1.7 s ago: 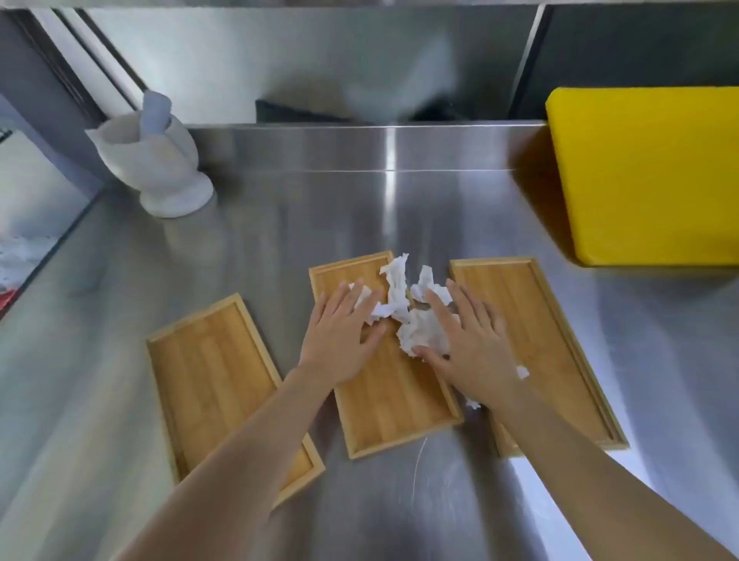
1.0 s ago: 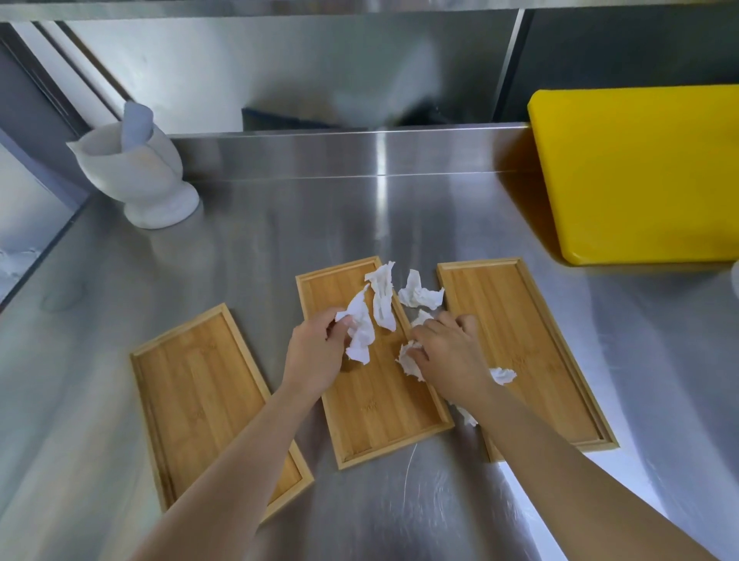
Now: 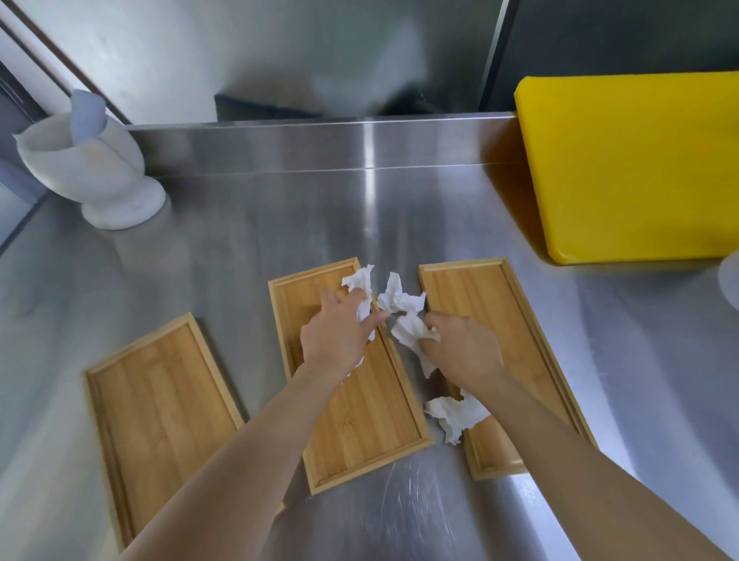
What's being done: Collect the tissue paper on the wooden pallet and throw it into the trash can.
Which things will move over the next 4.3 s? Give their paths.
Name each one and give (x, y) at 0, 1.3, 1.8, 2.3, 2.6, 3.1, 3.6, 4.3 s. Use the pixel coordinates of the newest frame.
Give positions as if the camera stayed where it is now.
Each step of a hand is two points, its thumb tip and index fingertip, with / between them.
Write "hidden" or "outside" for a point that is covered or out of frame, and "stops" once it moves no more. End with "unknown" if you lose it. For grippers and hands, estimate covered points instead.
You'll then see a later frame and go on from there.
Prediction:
crumpled white tissue: (363, 349) (428, 386) hidden hidden hidden hidden hidden hidden
crumpled white tissue: (400, 297) (428, 273) (540, 326) hidden hidden hidden hidden hidden
crumpled white tissue: (413, 335) (442, 298) (557, 358) outside outside outside outside outside
crumpled white tissue: (456, 414) (479, 404) (502, 416) outside outside outside outside outside
left hand: (385, 307)/(363, 291) (454, 385)/(433, 390) (482, 405)/(474, 414) (709, 486)/(683, 493) outside outside outside outside
right hand: (422, 332)/(427, 334) (421, 277)/(432, 283) (531, 326)/(539, 332) outside outside outside outside outside

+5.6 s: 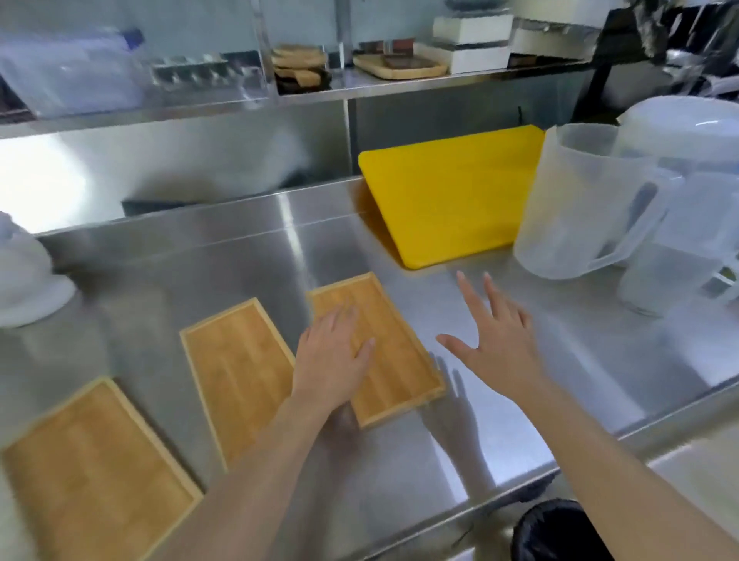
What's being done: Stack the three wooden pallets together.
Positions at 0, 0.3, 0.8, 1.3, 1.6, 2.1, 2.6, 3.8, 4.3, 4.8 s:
bamboo tray: (376, 345) (376, 345) (376, 345) (378, 346) (356, 332) (272, 343) (244, 369) (247, 373) (248, 374) (282, 442)
left hand: (371, 330)/(355, 294) (325, 343)/(310, 311) (389, 378)/(344, 356) (341, 365)/(342, 367) (319, 357)/(320, 368) (223, 378)/(240, 417) (200, 401)/(211, 432) (216, 451)/(233, 436) (221, 445)/(237, 426) (59, 487)/(1, 492)
right hand: (437, 329)/(459, 270) (395, 324)/(414, 273) (391, 357)/(391, 343) (401, 344)/(408, 344) (396, 326)/(393, 331) (313, 332)/(324, 345) (285, 354)/(298, 362) (291, 366)/(307, 378) (287, 364)/(305, 379) (190, 376)/(194, 353)

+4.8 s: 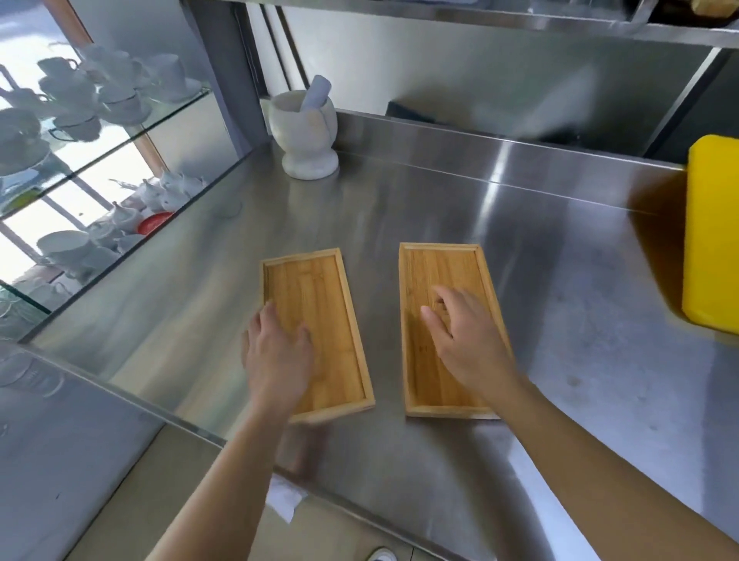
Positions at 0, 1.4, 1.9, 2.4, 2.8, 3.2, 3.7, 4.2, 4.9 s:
bamboo tray: (453, 326) (453, 326) (453, 326) (453, 326) (467, 412) (466, 411) (467, 413) (475, 415) (465, 462)
bamboo tray: (461, 334) (461, 334) (461, 334) (461, 334) (464, 417) (463, 416) (464, 416) (471, 419) (461, 464)
bamboo tray: (316, 332) (457, 305) (458, 319) (457, 318) (461, 316) (461, 317) (461, 319) (464, 321) (460, 353)
left hand: (300, 323)/(269, 301) (411, 325)/(409, 338) (416, 330)/(406, 340) (418, 343)/(408, 364) (436, 416)/(415, 350) (423, 405)/(405, 359) (422, 407)/(405, 365) (423, 344)/(416, 359) (420, 357)/(407, 382)
right hand: (424, 303)/(429, 281) (521, 331)/(512, 339) (522, 342)/(519, 355) (503, 349)/(511, 379) (492, 409)/(518, 349) (499, 408)/(510, 357) (496, 414)/(507, 362) (542, 347)/(497, 368) (550, 391)/(502, 387)

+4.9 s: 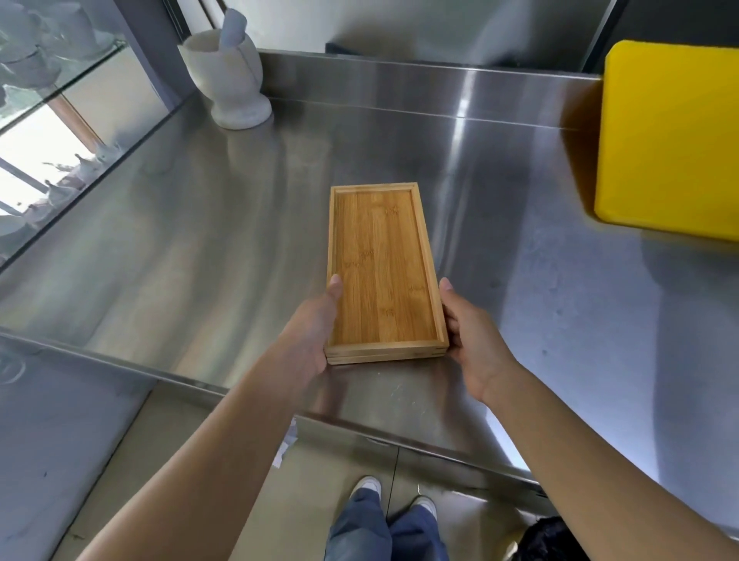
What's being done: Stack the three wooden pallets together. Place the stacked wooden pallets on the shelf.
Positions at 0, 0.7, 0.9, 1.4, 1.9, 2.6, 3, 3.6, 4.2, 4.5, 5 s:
bamboo tray: (387, 354) (390, 340) (384, 343) (380, 350) (382, 351) (440, 185) outside outside outside stops
bamboo tray: (387, 360) (386, 350) (384, 352) (380, 356) (382, 355) (439, 193) outside outside outside stops
bamboo tray: (382, 265) (384, 257) (378, 257) (374, 261) (378, 263) (452, 85) outside outside outside outside outside
left hand: (342, 271)/(341, 302) (342, 276)/(336, 299) (337, 284)/(334, 287) (340, 291)/(339, 283) (340, 288)/(340, 280) (401, 106)/(394, 105) outside outside outside outside outside
right hand: (440, 271)/(424, 291) (438, 287)/(422, 298) (433, 308)/(415, 311) (427, 328)/(415, 311) (421, 277)/(411, 278) (504, 104)/(492, 112) outside outside outside outside outside

